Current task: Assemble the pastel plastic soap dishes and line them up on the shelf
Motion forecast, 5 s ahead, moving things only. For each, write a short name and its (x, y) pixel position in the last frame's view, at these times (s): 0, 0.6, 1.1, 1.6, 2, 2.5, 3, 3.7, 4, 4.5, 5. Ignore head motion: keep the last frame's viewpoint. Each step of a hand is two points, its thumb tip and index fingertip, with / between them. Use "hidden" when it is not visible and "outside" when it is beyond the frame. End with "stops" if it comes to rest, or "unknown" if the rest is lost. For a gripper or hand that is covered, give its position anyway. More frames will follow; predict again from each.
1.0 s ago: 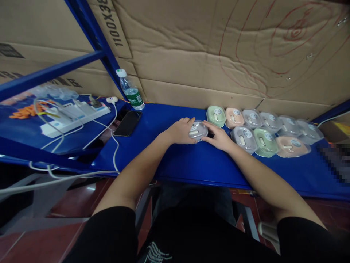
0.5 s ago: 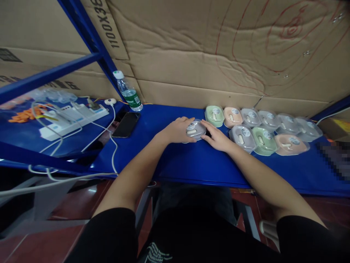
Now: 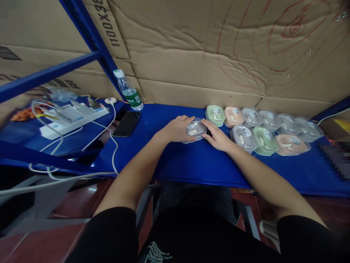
clear soap dish lid: (196, 128) (197, 129) (198, 129) (198, 128) (198, 129) (198, 128) (199, 129) (215, 126) (232, 131) (232, 131) (223, 135)
gray-purple soap dish tray: (196, 130) (197, 131) (198, 131) (198, 130) (198, 130) (198, 131) (199, 132) (215, 127) (234, 133) (234, 133) (223, 137)
left hand: (196, 140)/(196, 118) (198, 142)/(197, 119) (198, 142)/(196, 118) (198, 141)/(196, 119) (201, 143)/(198, 119) (199, 141)/(197, 119) (199, 142)/(197, 119) (201, 141)/(199, 141) (207, 147)/(212, 142) (206, 146)/(206, 135) (206, 145)/(204, 130)
right hand: (202, 135)/(199, 121) (201, 137)/(201, 122) (201, 138)/(201, 121) (202, 138)/(200, 121) (202, 138)/(201, 121) (201, 138)/(201, 122) (205, 132)/(202, 122) (199, 149)/(190, 142) (192, 153)/(186, 141) (203, 135)/(205, 120) (220, 133)/(230, 129)

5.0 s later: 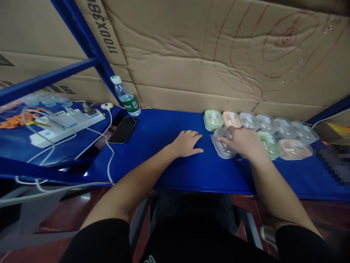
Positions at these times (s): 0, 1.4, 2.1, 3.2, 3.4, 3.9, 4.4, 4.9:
clear soap dish lid: (222, 141) (194, 112) (156, 114) (148, 114) stops
gray-purple soap dish tray: (223, 144) (202, 144) (200, 143) (200, 143) (199, 143) (200, 142) (202, 139) (203, 136)
left hand: (205, 151)/(202, 135) (185, 114)/(186, 113) (151, 109)/(147, 108) (169, 119)/(164, 116) (168, 119)/(165, 116) (193, 130)/(193, 123) (200, 149)/(202, 127) (197, 141)/(202, 125)
right hand: (219, 138)/(229, 134) (204, 144)/(218, 111) (201, 157)/(197, 132) (201, 157)/(197, 133) (201, 157)/(196, 133) (200, 155)/(197, 130) (201, 150)/(199, 130) (205, 141)/(205, 125)

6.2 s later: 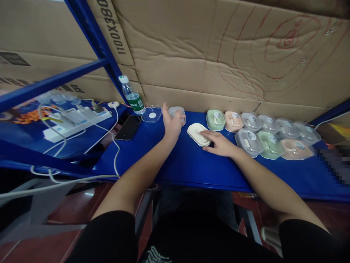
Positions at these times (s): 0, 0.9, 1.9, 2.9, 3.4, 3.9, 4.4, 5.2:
gray-purple soap dish tray: (177, 115) (168, 113) (170, 115) stops
cream soap dish base: (199, 134) (192, 131) (187, 119) stops
clear soap dish lid: (215, 118) (215, 118) (215, 118) (215, 118) (214, 117) (212, 126) (207, 128) (217, 125)
green soap dish tray: (215, 121) (215, 121) (215, 121) (215, 121) (213, 120) (212, 128) (208, 131) (206, 139)
left hand: (181, 107)/(169, 101) (184, 119)/(177, 117) (186, 127)/(188, 120) (177, 117)/(169, 116) (176, 115)/(169, 112) (188, 127)/(184, 120) (198, 132)/(194, 118) (205, 133)/(209, 122)
right hand: (203, 148)/(198, 133) (201, 150)/(198, 132) (203, 144)/(199, 131) (204, 143)/(202, 126) (208, 136)/(209, 121) (206, 137)/(209, 123) (207, 137)/(204, 125) (237, 122)/(226, 122)

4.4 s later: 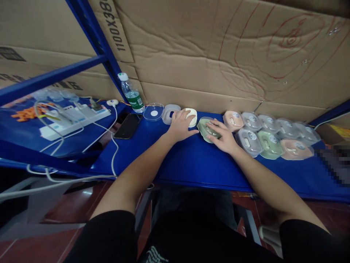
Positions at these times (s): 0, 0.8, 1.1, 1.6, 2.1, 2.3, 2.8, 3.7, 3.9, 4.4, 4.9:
clear soap dish lid: (208, 127) (219, 125) (203, 107) (152, 107) (153, 110) (154, 110) (151, 109) stops
green soap dish tray: (208, 130) (206, 139) (206, 139) (205, 137) (204, 137) (204, 137) (208, 131) (209, 124) (212, 130) (183, 100) (173, 110)
left hand: (198, 131)/(194, 117) (205, 133)/(210, 122) (195, 126)/(192, 121) (160, 112)/(154, 113) (162, 116)/(152, 115) (162, 117)/(152, 114) (183, 116)/(176, 105) (200, 129)/(196, 123) (207, 145)/(208, 120) (185, 117)/(178, 116) (177, 120)/(169, 119)
right hand: (207, 137)/(205, 125) (239, 121)/(227, 121) (230, 121)/(222, 116) (207, 136)/(207, 126) (203, 146)/(201, 132) (203, 150)/(201, 133) (206, 141)/(205, 129) (225, 131)/(220, 120) (226, 120)/(224, 122) (207, 138)/(206, 128) (205, 154)/(202, 134)

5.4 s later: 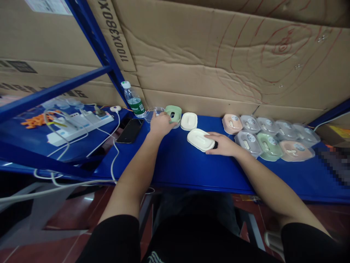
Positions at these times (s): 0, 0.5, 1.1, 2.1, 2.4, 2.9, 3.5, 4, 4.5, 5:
cream soap dish base: (201, 140) (200, 139) (199, 123) (187, 120) (187, 120) (189, 118) stops
clear soap dish lid: (232, 122) (232, 122) (232, 122) (232, 122) (232, 122) (221, 119) (211, 128) (218, 116) (187, 108) (153, 113)
pink soap dish tray: (232, 124) (232, 124) (232, 124) (232, 124) (232, 124) (220, 121) (211, 130) stops
left hand: (176, 123)/(171, 123) (177, 123)/(172, 123) (180, 120)/(176, 118) (183, 127)/(180, 119) (182, 127)/(179, 117) (187, 127)/(185, 116) (192, 131)/(189, 119) (201, 138)/(207, 129) (190, 123)/(187, 125) (160, 116)/(160, 116)
right hand: (206, 154)/(202, 137) (205, 153)/(202, 136) (196, 134)/(202, 122) (193, 130)/(196, 119) (195, 126)/(200, 116) (214, 129)/(217, 120) (211, 137)/(214, 123) (228, 118)/(222, 120) (225, 118)/(221, 117) (214, 128)/(217, 121)

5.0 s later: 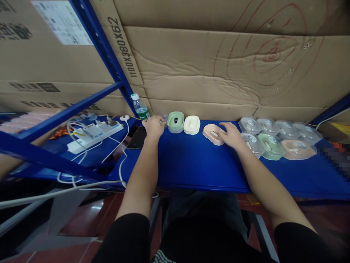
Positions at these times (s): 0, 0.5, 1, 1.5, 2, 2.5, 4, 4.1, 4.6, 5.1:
pink soap dish tray: (214, 134) (212, 135) (208, 132) (207, 135) (209, 135) (219, 131) (175, 116) stops
cream soap dish base: hidden hidden hidden hidden hidden (213, 145) (209, 139) (209, 139) (211, 127) (204, 125)
left hand: (165, 122)/(165, 123) (165, 126)/(165, 122) (201, 138)/(197, 121) (207, 144)/(204, 126) (209, 146)/(206, 128) (210, 144)/(214, 132) (178, 124)/(177, 122) (176, 124)/(176, 121) (179, 125)/(178, 119) (205, 142)/(207, 130)
right hand: (216, 131)/(218, 124) (211, 141)/(213, 131) (209, 141)/(209, 126) (207, 144)/(206, 126) (208, 143)/(208, 125) (236, 118)/(228, 127) (214, 151)/(209, 137) (216, 149)/(210, 137) (210, 138)/(214, 125) (205, 134)/(208, 127)

